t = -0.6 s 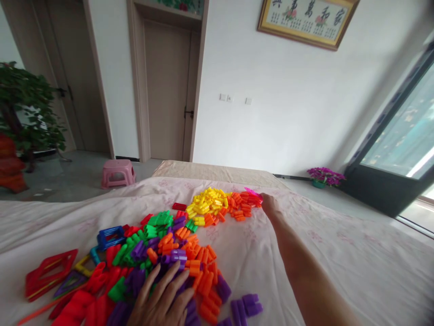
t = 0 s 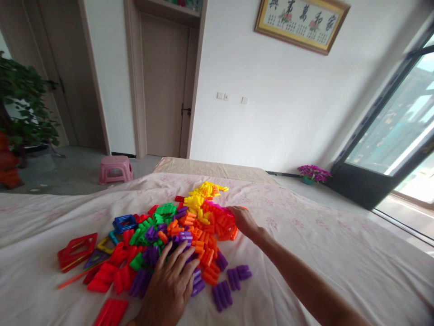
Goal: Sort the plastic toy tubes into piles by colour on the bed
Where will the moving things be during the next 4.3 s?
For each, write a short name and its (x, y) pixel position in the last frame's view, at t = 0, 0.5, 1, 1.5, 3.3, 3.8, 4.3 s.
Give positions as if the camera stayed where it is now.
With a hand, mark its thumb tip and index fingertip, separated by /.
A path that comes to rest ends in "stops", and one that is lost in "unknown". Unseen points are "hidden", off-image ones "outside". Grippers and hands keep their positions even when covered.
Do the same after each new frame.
pink paw-shaped toy scoop: (218, 209) (237, 187) (204, 183) (195, 202) hidden (248, 226) (219, 247)
heap of multicoloured plastic toy tubes: (180, 243) (177, 242) (175, 242) (169, 247) (146, 260) (151, 261) (155, 260)
left hand: (193, 270)/(201, 262) (194, 272)/(200, 265) (194, 272)/(200, 266) (193, 272)/(200, 266) (85, 253)/(89, 238) (82, 252)/(93, 237) (89, 247)/(95, 235)
right hand: (233, 215)/(224, 212) (244, 190)/(243, 192) (215, 188)/(214, 191) (214, 209)/(207, 209) unknown

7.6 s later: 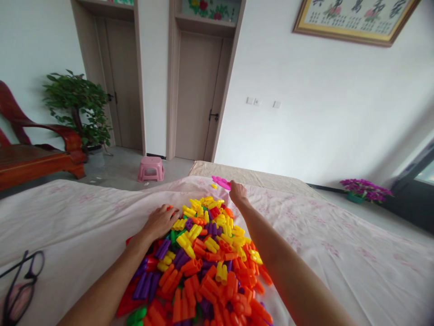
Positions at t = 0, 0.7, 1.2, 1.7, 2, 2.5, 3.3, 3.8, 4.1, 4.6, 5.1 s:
pink paw-shaped toy scoop: (222, 183) (226, 182) (220, 199) (216, 215) (275, 232) (262, 250) (236, 235) (257, 240) (316, 325) (268, 323) (231, 256)
heap of multicoloured plastic toy tubes: (200, 264) (200, 264) (203, 268) (203, 289) (204, 291) (212, 290) (212, 293) (206, 305) (209, 305) (209, 291) (201, 275)
left hand: (177, 214)/(180, 213) (179, 215)/(180, 213) (183, 211)/(185, 210) (192, 218)/(193, 216) (154, 259)/(157, 234) (177, 308)/(164, 251) (193, 253)/(187, 229) outside/(165, 279) outside outside (204, 297)/(204, 258)
right hand: (233, 189)/(231, 185) (239, 185)/(235, 184) (234, 205)/(230, 205) (237, 235)/(229, 231) (289, 255)/(280, 244) (273, 285)/(264, 275) (243, 270)/(239, 259) (273, 275)/(266, 253) outside outside (236, 308)/(227, 287)

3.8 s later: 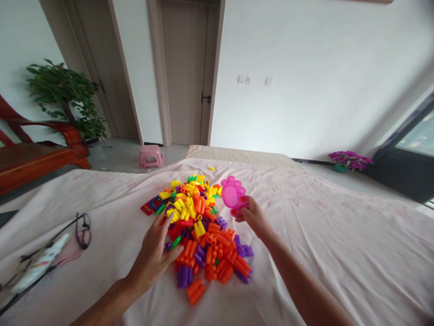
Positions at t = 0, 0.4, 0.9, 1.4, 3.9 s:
pink paw-shaped toy scoop: (233, 194) (265, 235) (236, 235) (212, 201) (194, 187)
heap of multicoloured plastic toy tubes: (199, 228) (200, 228) (201, 223) (194, 212) (182, 229)
left hand: (180, 244)/(172, 215) (199, 285)/(199, 245) (215, 263)/(219, 234) (197, 223)/(195, 203) (170, 203)/(166, 187)
right hand: (240, 211)/(239, 201) (277, 255)/(271, 246) (239, 260)/(233, 244) (214, 224)/(209, 216) (202, 202)/(198, 196)

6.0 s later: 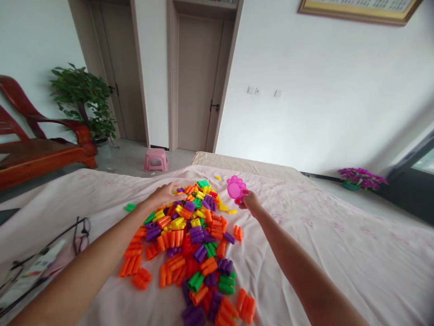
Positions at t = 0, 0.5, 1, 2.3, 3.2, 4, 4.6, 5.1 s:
pink paw-shaped toy scoop: (236, 188) (229, 194) (220, 200) (222, 218) (223, 209) (218, 233) (210, 213) (250, 244)
heap of multicoloured plastic toy tubes: (190, 238) (191, 238) (191, 241) (189, 246) (184, 249) stops

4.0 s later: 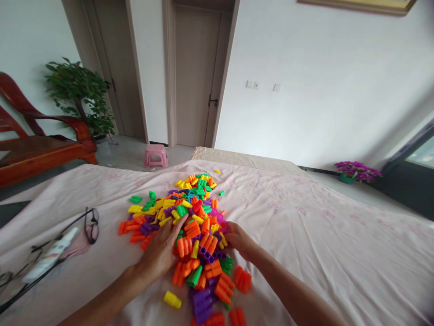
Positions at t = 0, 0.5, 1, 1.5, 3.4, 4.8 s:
pink paw-shaped toy scoop: (218, 219) (211, 201) (247, 228) (235, 241) (221, 184) (228, 214)
heap of multicoloured plastic toy tubes: (190, 235) (189, 232) (187, 234) (193, 230) (192, 224) (195, 231)
left hand: (179, 247)/(186, 216) (183, 215)/(190, 198) (171, 319)/(171, 257) (204, 290)/(217, 256) (212, 188)/(214, 182) (185, 226)/(178, 206)
right hand: (224, 239)/(218, 236) (222, 218)/(217, 214) (261, 245)/(255, 238) (247, 269)/(242, 262) (223, 197)/(218, 194) (228, 230)/(225, 229)

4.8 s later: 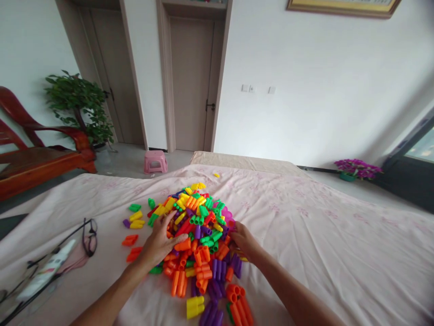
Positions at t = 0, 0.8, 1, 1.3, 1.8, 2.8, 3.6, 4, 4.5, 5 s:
pink paw-shaped toy scoop: (228, 219) (213, 201) (237, 205) (247, 213) stops
heap of multicoloured plastic toy tubes: (195, 238) (187, 249) (183, 244) (185, 240) (179, 235) (173, 230) (170, 225) (169, 227) stops
left hand: (185, 233)/(177, 213) (180, 232)/(181, 218) (219, 319)/(229, 282) (232, 322)/(231, 297) (196, 245)/(200, 238) (211, 241)/(220, 233) (177, 282)/(194, 266) (215, 289)/(226, 262) (202, 239)/(211, 227) (202, 232)/(202, 228)
right hand: (228, 236)/(226, 234) (224, 217)/(221, 211) (246, 221)/(243, 215) (253, 229)/(251, 224) stops

